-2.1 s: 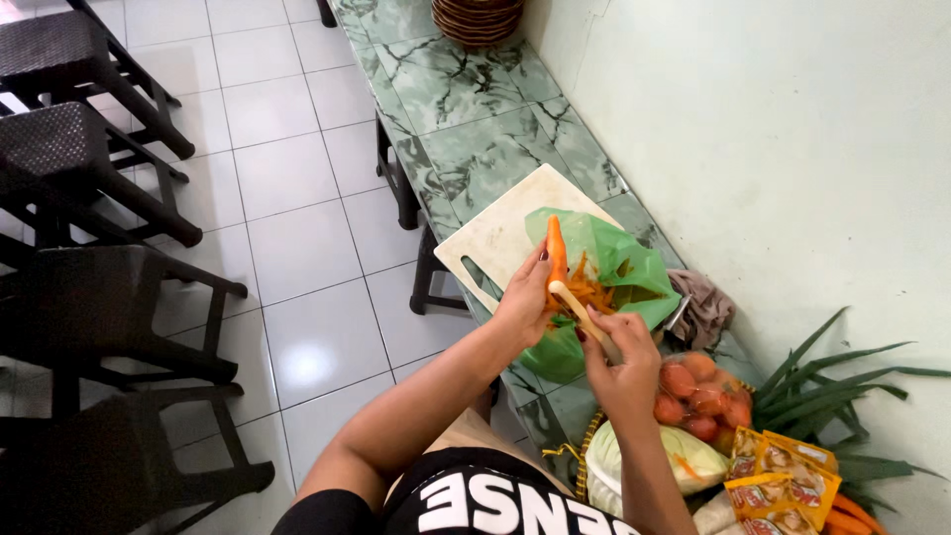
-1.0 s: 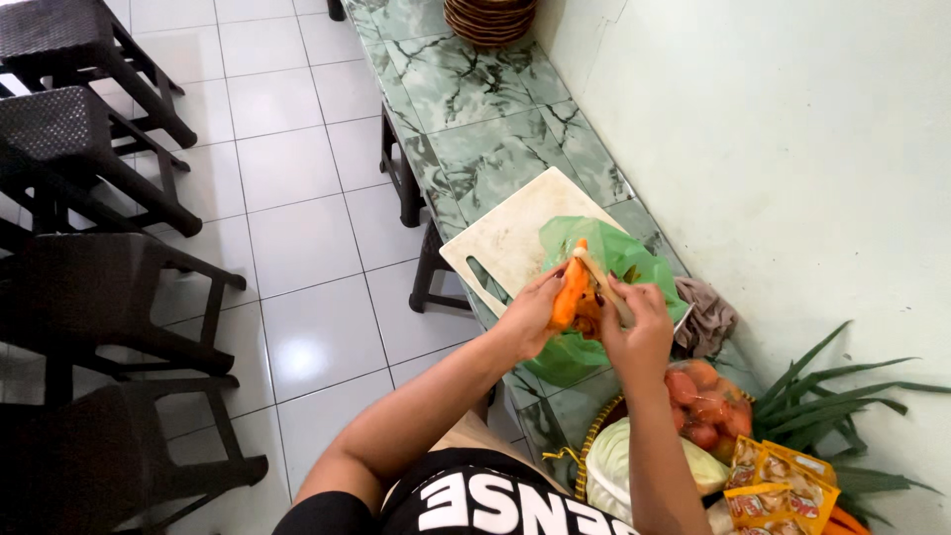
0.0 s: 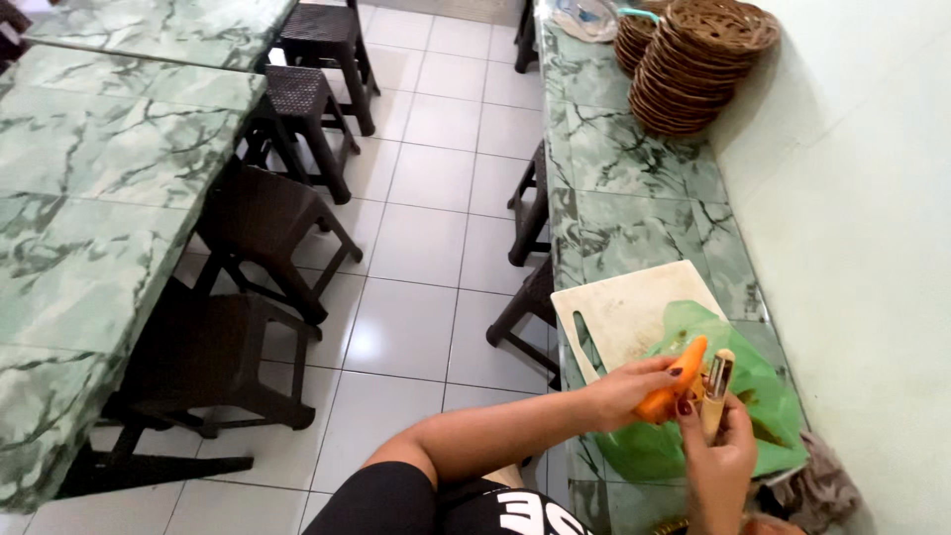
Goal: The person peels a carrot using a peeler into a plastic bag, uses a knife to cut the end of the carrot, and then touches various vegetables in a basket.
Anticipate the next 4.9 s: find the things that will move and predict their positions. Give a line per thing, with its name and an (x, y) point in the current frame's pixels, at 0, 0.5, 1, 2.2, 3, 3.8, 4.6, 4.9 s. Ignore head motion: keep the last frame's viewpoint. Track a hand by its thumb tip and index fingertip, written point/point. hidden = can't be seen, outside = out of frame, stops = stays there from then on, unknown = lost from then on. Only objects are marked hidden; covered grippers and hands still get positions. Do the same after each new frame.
orange carrot: (673, 380) (669, 387) (660, 357) (659, 349) (667, 334) (705, 334) (698, 355) (695, 361)
cream-handled vegetable peeler: (715, 395) (701, 387) (703, 392) (695, 378) (689, 382) (710, 399) (722, 393) (731, 389)
left hand: (677, 371)/(696, 364) (672, 385)/(693, 368) (655, 344)/(675, 345) (654, 338)/(675, 328) (658, 329)/(682, 313) (693, 334)/(709, 310) (686, 348)/(707, 335) (679, 350)/(702, 346)
right hand: (687, 403)/(705, 389) (677, 400)/(703, 377) (685, 413)/(692, 401) (677, 400)/(687, 382) (678, 403)/(682, 388) (712, 427)/(717, 405) (727, 418)/(737, 395) (735, 415)/(744, 391)

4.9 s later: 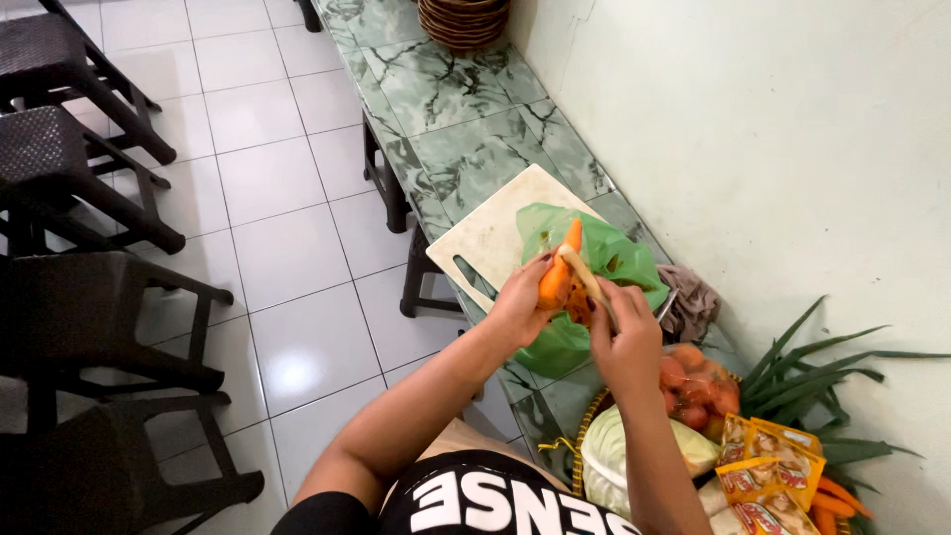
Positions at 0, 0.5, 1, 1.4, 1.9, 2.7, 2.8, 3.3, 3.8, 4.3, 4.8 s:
orange carrot: (562, 266) (569, 278) (557, 271) (550, 253) (546, 251) (571, 287) (575, 282) (547, 264) (540, 260) (543, 260) (560, 284)
cream-handled vegetable peeler: (588, 282) (615, 257) (605, 275) (566, 306) (562, 299) (607, 261) (615, 255) (565, 306) (562, 308) (559, 302) (600, 260)
left hand: (544, 263)/(563, 250) (554, 277)/(574, 258) (539, 256)/(564, 259) (536, 258)/(544, 238) (533, 255)/(547, 241) (559, 280)/(579, 272) (559, 280)/(580, 272) (533, 256)/(559, 253) (528, 254)/(542, 243) (529, 257)/(547, 248) (545, 272)/(565, 274)
right hand: (599, 304)/(599, 280) (605, 271)/(610, 259) (601, 294)/(607, 278) (572, 322)/(574, 303) (570, 314)/(575, 297) (609, 274)/(615, 261) (618, 265)/(624, 257) (571, 322)/(573, 304) (567, 321)/(572, 303) (568, 315)/(571, 297) (604, 273)/(610, 261)

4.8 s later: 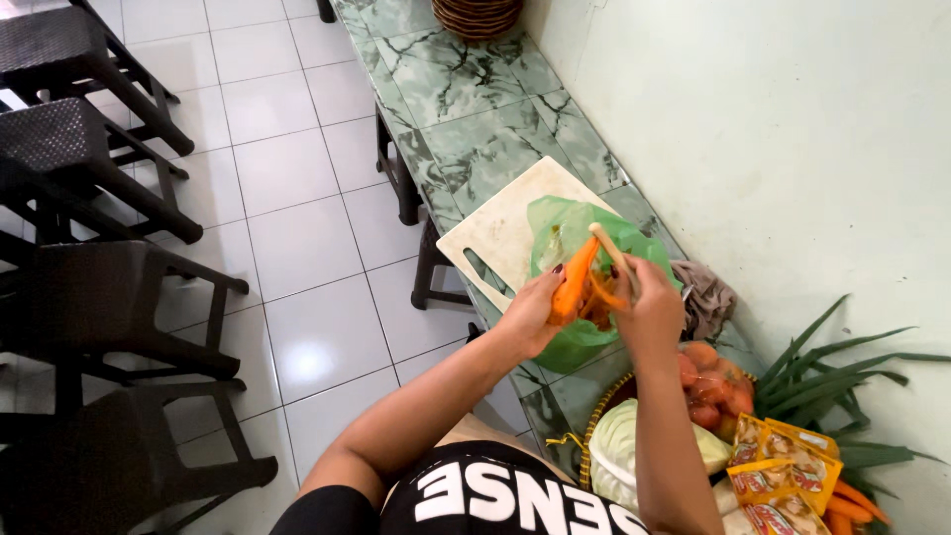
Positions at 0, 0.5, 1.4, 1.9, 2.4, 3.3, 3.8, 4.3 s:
orange carrot: (574, 281) (558, 265) (545, 258) (551, 271) (565, 280) (536, 253) (533, 252) (552, 276)
cream-handled vegetable peeler: (615, 257) (597, 286) (564, 303) (572, 287) (596, 260) (560, 307) (553, 301) (581, 269)
left hand: (559, 269)/(579, 270) (541, 255)/(566, 249) (530, 251)/(550, 248) (539, 263)/(559, 259) (549, 269)/(571, 266) (522, 247)/(544, 241) (519, 251)/(539, 245) (537, 269)/(557, 268)
right hand: (619, 270)/(625, 258) (601, 304)/(605, 288) (575, 318)/(578, 300) (582, 305)/(585, 287) (601, 274)/(606, 261) (565, 318)/(567, 299) (562, 314)/(565, 297) (587, 285)/(592, 271)

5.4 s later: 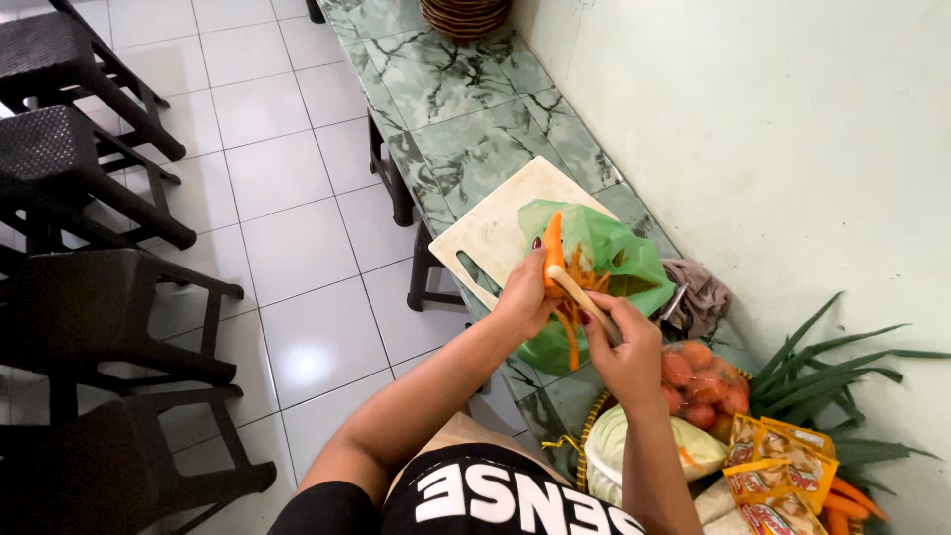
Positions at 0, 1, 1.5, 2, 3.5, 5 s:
orange carrot: (553, 254) (541, 249) (553, 264) (565, 269) (544, 256) (559, 271)
cream-handled vegetable peeler: (582, 300) (569, 293) (576, 280) (612, 255) (574, 294) (583, 293)
left hand: (540, 246)/(562, 246) (529, 245)/(548, 243) (542, 255)/(566, 255) (551, 262)/(576, 258) (531, 246)/(555, 244) (540, 262)/(560, 271)
right hand: (587, 313)/(589, 293) (577, 307)/(580, 290) (585, 297)/(588, 280) (612, 267)/(621, 256) (581, 307)/(588, 294) (590, 306)/(596, 293)

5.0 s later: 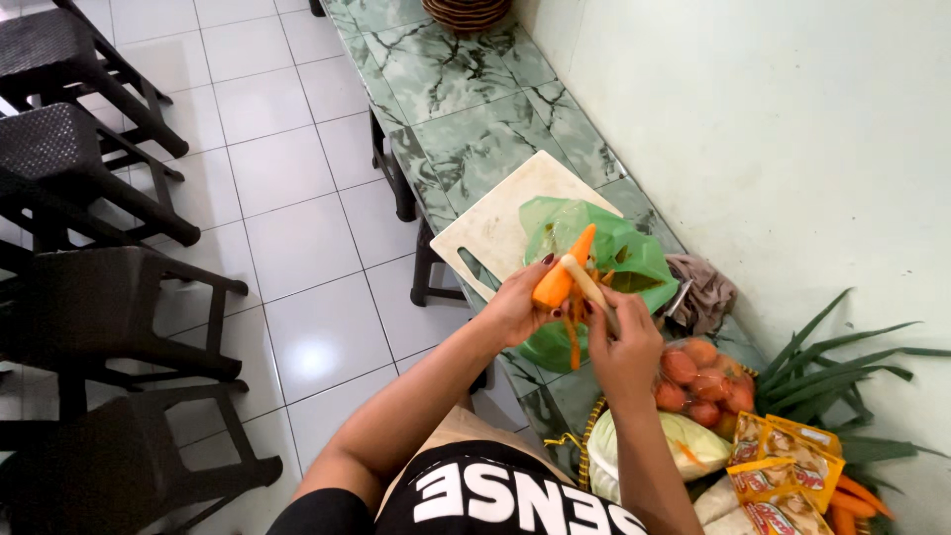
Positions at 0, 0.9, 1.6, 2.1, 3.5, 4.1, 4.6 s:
orange carrot: (566, 267) (530, 263) (498, 261) (534, 247) (582, 294) (581, 287) (595, 313)
cream-handled vegetable peeler: (590, 290) (603, 291) (540, 308) (584, 302) (701, 348) (625, 381) (625, 381)
left hand: (547, 258)/(567, 267) (518, 255)/(539, 257) (535, 285)/(518, 261) (562, 282)/(552, 252) (580, 333)/(588, 314) (582, 325)/(599, 293) (575, 348)/(592, 333)
right hand: (597, 302)/(604, 289) (601, 310)/(616, 293) (552, 312)/(561, 292) (595, 316)/(602, 298) (716, 357)/(721, 335) (654, 319)/(662, 316) (670, 300)/(679, 288)

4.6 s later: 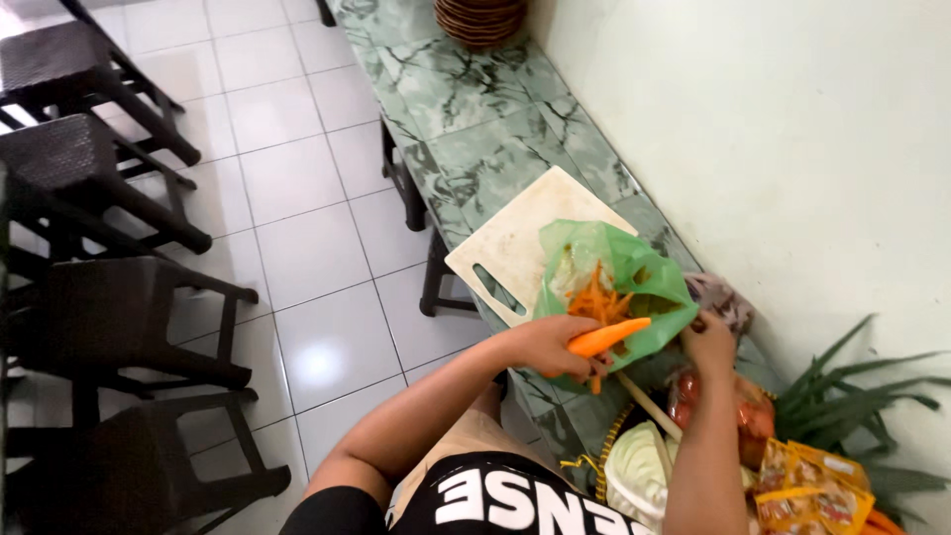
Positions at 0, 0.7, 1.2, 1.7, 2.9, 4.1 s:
orange carrot: (608, 336) (613, 344) (609, 314) (553, 272) (520, 277) (614, 283)
small kitchen knife: (698, 318) (706, 305) (668, 274) (600, 280) (599, 292) (658, 304)
left hand: (588, 372)/(604, 356) (582, 374)/(594, 356) (586, 350)/(603, 324) (556, 314)/(556, 295) (498, 260)/(525, 259) (593, 291)/(590, 281)
right hand: (678, 320)/(687, 307) (690, 329)/(688, 319) (658, 308)/(675, 309) (580, 320)/(615, 277) (567, 322)/(572, 301) (637, 317)/(615, 332)

